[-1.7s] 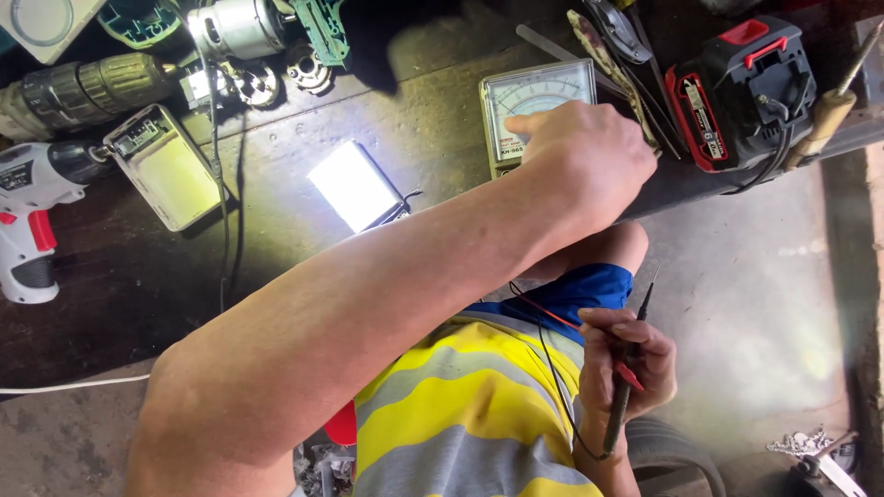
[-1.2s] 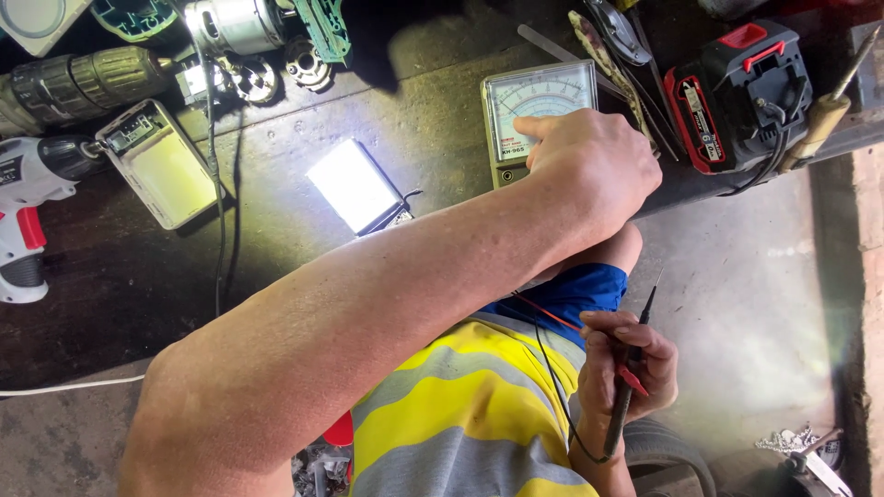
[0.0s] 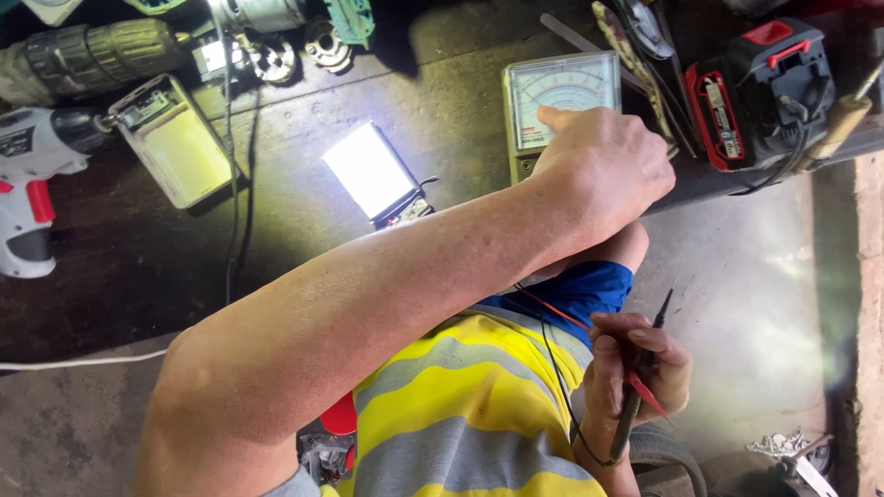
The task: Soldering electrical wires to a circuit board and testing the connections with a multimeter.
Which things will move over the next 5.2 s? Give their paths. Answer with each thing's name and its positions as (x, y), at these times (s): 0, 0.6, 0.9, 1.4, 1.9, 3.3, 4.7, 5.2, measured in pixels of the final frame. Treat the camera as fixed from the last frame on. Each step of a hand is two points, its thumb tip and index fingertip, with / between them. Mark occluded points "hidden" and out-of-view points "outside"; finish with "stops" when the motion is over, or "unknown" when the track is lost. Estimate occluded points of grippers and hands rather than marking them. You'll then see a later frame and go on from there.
red multimeter probe: (642, 391) (509, 361) (457, 375) (356, 336) (200, 312) (242, 227) stops
black multimeter probe: (638, 380) (527, 365) (482, 387) (437, 397) (476, 368) (436, 319) stops
left hand: (602, 183)/(635, 187) (492, 409)/(511, 412) (423, 390)/(454, 380) (369, 350)/(371, 339) (262, 293)/(286, 268) (321, 234)/(324, 227) (325, 228)/(326, 223) (324, 226)/(323, 221)
right hand: (612, 335)/(638, 342) (507, 337)/(481, 308) (449, 357)/(435, 314) (429, 421)/(407, 363) (446, 351)/(440, 321) (388, 279)/(392, 278) stops

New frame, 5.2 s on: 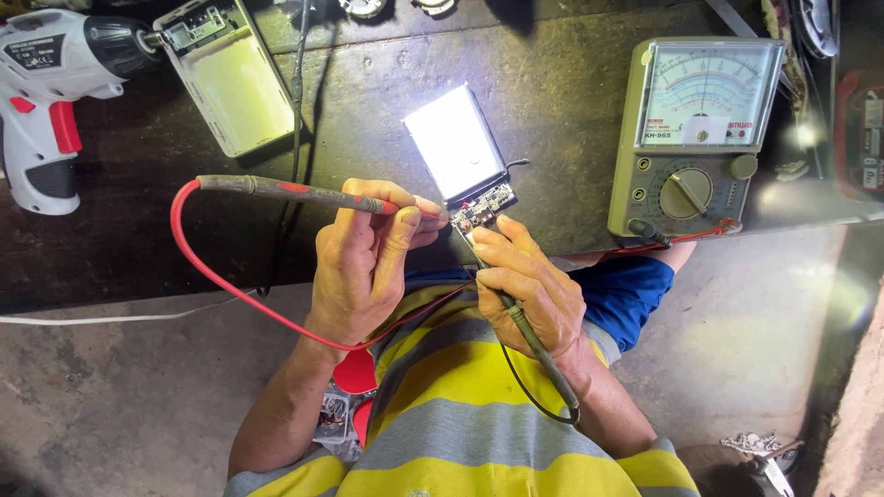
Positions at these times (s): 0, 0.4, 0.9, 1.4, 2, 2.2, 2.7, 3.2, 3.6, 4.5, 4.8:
left hand: (410, 213)/(407, 206) (411, 211)/(409, 207) (416, 211)/(412, 205) (418, 212)/(418, 208) (421, 216)/(425, 201) (421, 216)/(425, 201) (421, 215)/(424, 205) (420, 215)/(414, 210) (419, 216)/(414, 210) (411, 215)/(410, 210) (406, 217)/(405, 213)

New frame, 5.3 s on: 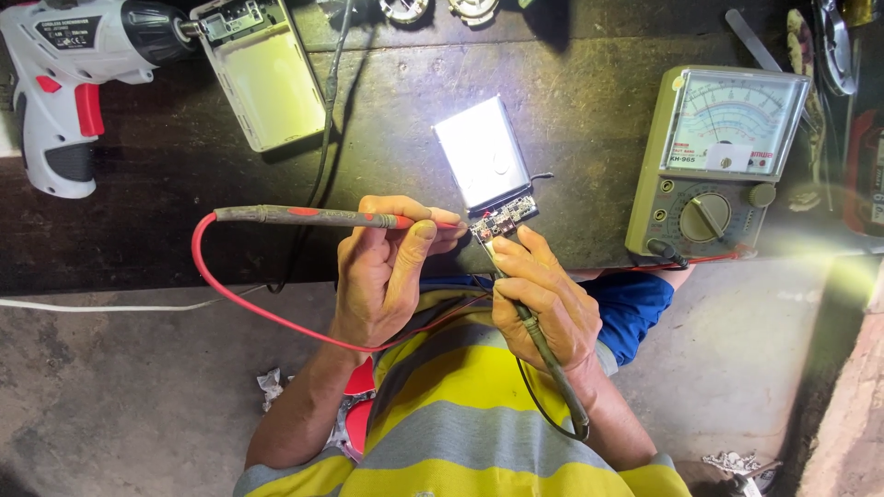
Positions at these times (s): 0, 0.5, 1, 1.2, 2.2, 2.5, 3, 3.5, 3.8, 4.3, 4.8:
red multimeter probe: (331, 218) (325, 232) (349, 267) (355, 267) stops
left hand: (429, 229)/(429, 221) (425, 229)/(425, 223) (445, 244)/(441, 227) (448, 245)/(444, 225) (453, 243)/(454, 225) stops
right hand: (492, 283)/(495, 285) (493, 282)/(496, 285) (495, 281)/(498, 283) (496, 281)/(499, 285) (506, 278)/(504, 283) (509, 277)/(508, 283) (510, 276)/(506, 281) (508, 277)/(506, 280) (502, 281)/(504, 283) stops

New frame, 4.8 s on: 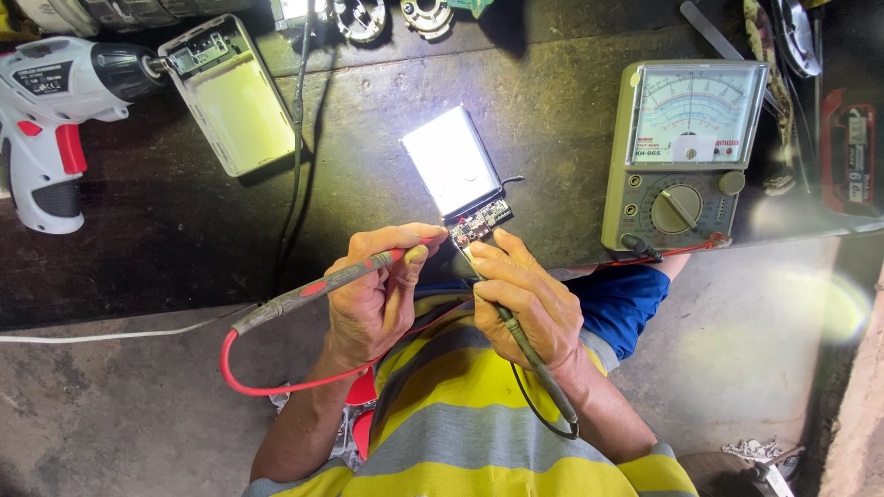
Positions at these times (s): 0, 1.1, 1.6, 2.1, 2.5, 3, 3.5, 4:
black multimeter probe: (522, 340) (521, 339) (521, 340) (523, 341) (523, 339) (566, 321) (578, 312) (550, 313)
right hand: (473, 288)/(475, 288) (473, 288)/(474, 289) (473, 289)/(476, 290) (473, 290)/(476, 290) (474, 288)/(476, 291) (515, 268)/(524, 275) (528, 256)/(539, 261) (516, 249)/(516, 258)

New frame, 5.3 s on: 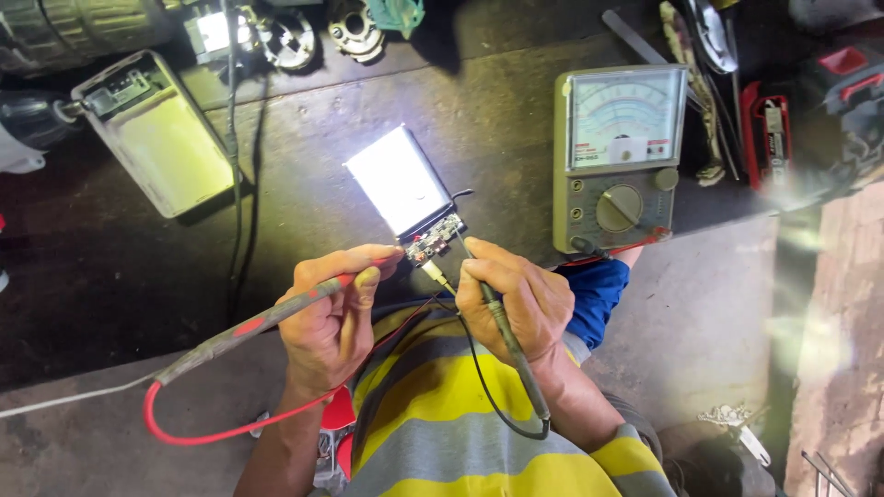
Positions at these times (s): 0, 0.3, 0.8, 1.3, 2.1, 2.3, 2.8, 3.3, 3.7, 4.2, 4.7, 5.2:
red multimeter probe: (271, 318) (273, 315) (276, 317) (277, 315) (278, 314) (278, 314) (282, 312) (281, 312) (280, 311) (279, 309) (258, 328) (495, 319)
black multimeter probe: (506, 331) (508, 334) (508, 332) (509, 332) (507, 329) (505, 330) (505, 330) (504, 330) (504, 330) (504, 330) (532, 336) (552, 351)
left hand: (380, 272)/(378, 255) (380, 274)/(376, 259) (379, 274)/(375, 257) (378, 272)/(371, 255) (376, 271)/(371, 255) (378, 270)/(372, 256) (374, 271)/(372, 258) (371, 272)/(369, 258) (371, 272)/(369, 259) (371, 271)/(369, 258) (363, 280)/(362, 267) (496, 358)/(508, 320)
right hand: (466, 262)/(464, 270) (467, 263)/(468, 269) (463, 265)/(467, 267) (463, 266)/(466, 268) (465, 264)/(465, 269) (464, 264)/(464, 269) (465, 263)/(465, 268) (466, 264)/(465, 269) (467, 263)/(465, 269) (465, 263)/(465, 268) (509, 290)/(505, 283) (510, 363)/(506, 294)

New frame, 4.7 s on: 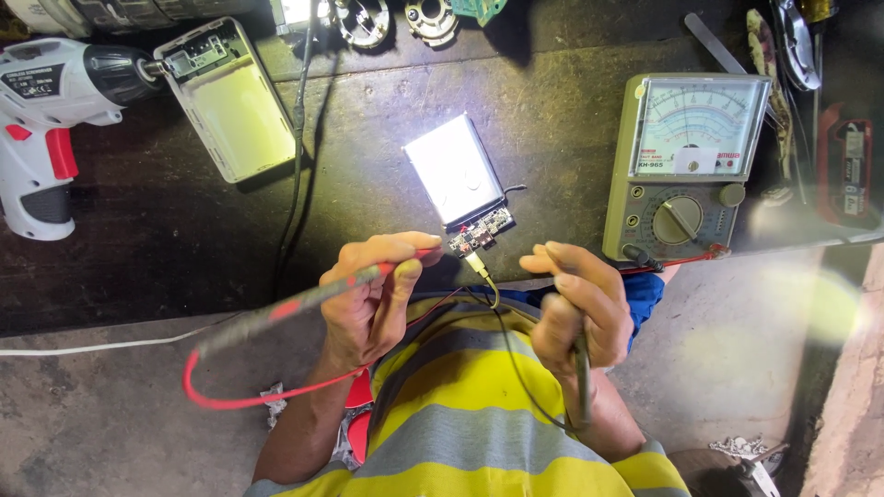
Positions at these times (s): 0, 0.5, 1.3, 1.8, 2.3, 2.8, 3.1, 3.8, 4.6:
red multimeter probe: (311, 298) (541, 317) (543, 282) (540, 285) (563, 274) (557, 273) (558, 266) (551, 264) (513, 275)
black multimeter probe: (579, 338) (595, 356) (537, 352) (532, 359) (560, 356) (561, 349) (560, 342) (570, 325) (528, 326)
silver battery with circuit board: (459, 181) (459, 181) (468, 199) (464, 203) (451, 222) (432, 246) (429, 252) (432, 249) (424, 249)
white USB charging cable: (489, 277) (489, 277) (492, 284) (503, 283) (516, 281) (509, 280) (509, 275) (509, 263) (488, 265)
left hand: (414, 263)/(414, 250) (543, 355)/(559, 319) (429, 200)/(511, 160) (411, 225)/(462, 169) (431, 209)/(453, 203) (419, 249)/(425, 252) (414, 251)/(421, 257) (406, 243)/(421, 249) (392, 227)/(412, 237)
right hand: (559, 289)/(555, 282) (551, 363)/(550, 294) (492, 291)/(516, 292) (519, 285)/(517, 299) (541, 286)/(538, 297) (528, 282)/(534, 300) (532, 274)/(533, 292) (527, 270)/(525, 290) (436, 321)/(485, 271)

